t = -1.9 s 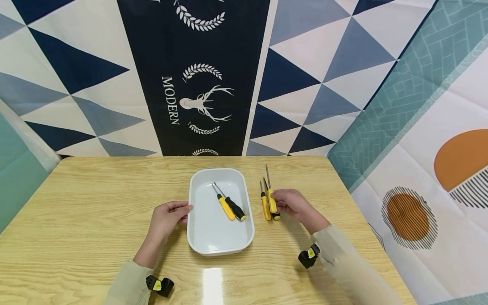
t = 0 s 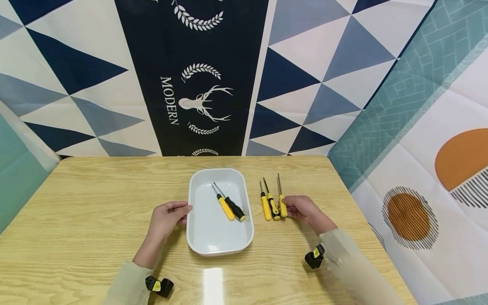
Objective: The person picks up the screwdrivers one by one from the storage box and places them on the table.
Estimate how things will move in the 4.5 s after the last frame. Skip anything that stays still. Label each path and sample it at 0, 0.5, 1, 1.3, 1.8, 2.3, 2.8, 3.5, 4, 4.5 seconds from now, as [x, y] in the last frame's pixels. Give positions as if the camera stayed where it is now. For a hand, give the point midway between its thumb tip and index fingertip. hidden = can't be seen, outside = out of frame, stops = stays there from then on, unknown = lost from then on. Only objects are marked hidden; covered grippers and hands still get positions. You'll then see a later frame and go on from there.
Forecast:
right hand: [290, 200] [289, 201] [288, 201] [289, 202] [287, 203] [287, 204] [287, 204] [291, 201] [291, 195] [280, 190]

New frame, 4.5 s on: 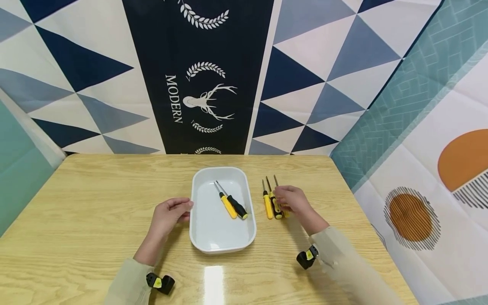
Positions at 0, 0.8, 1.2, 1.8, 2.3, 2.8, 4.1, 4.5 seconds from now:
left hand: [198, 201] [196, 200] [193, 199] [192, 199] [200, 195] [216, 192] [233, 198] [234, 201]
right hand: [283, 189] [262, 193] [257, 195] stops

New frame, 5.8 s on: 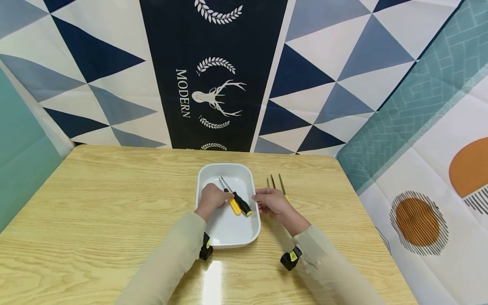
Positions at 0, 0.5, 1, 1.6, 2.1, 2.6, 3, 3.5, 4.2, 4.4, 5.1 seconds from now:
yellow screwdriver with black collar: [230, 197] [230, 197] [229, 197] [228, 195] [226, 190] [221, 187] [214, 183] [206, 183] [194, 187] [191, 189] [174, 194]
left hand: [236, 198] [237, 198] [234, 198] [235, 198] [235, 193] [229, 188] [221, 185] [213, 186] [201, 189] [197, 190] [180, 196]

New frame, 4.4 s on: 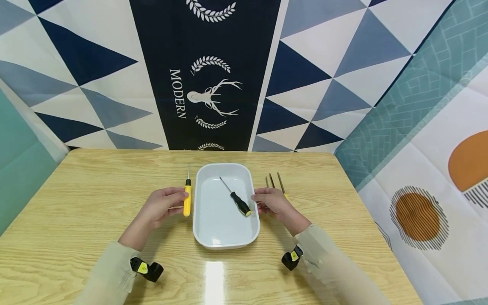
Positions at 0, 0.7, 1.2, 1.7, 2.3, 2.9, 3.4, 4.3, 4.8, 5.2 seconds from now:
yellow screwdriver with black collar: [188, 191] [168, 198] [155, 203] [146, 206] [139, 209] [138, 211] [138, 212] [136, 213] [133, 212] [132, 215]
left hand: [195, 192] [177, 198] [166, 204] [157, 206] [149, 209] [150, 211] [150, 211] [147, 213] [144, 212] [141, 210]

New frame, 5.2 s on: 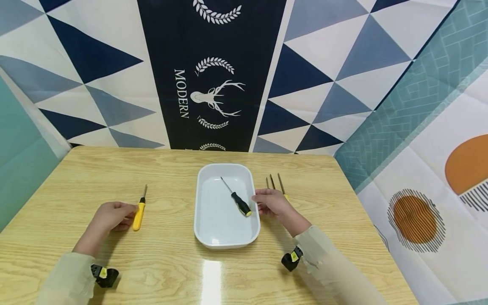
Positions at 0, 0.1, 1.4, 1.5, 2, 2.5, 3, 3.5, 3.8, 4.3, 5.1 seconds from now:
left hand: [143, 208] [143, 207] [170, 189] [172, 188] [186, 186] [203, 185] [218, 186] [229, 188] [234, 189] [239, 192] [244, 194]

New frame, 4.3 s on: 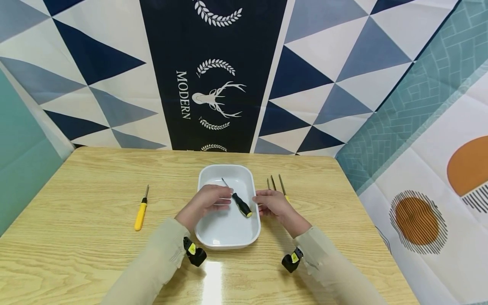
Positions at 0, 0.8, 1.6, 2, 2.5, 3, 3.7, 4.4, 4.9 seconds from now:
black-handled screwdriver with yellow end: [236, 197] [236, 197] [236, 197] [236, 197] [238, 198] [235, 199] [237, 193] [232, 189] [228, 188]
left hand: [239, 193] [245, 194] [245, 199] [244, 200] [247, 200] [243, 200] [246, 197] [242, 192] [238, 191]

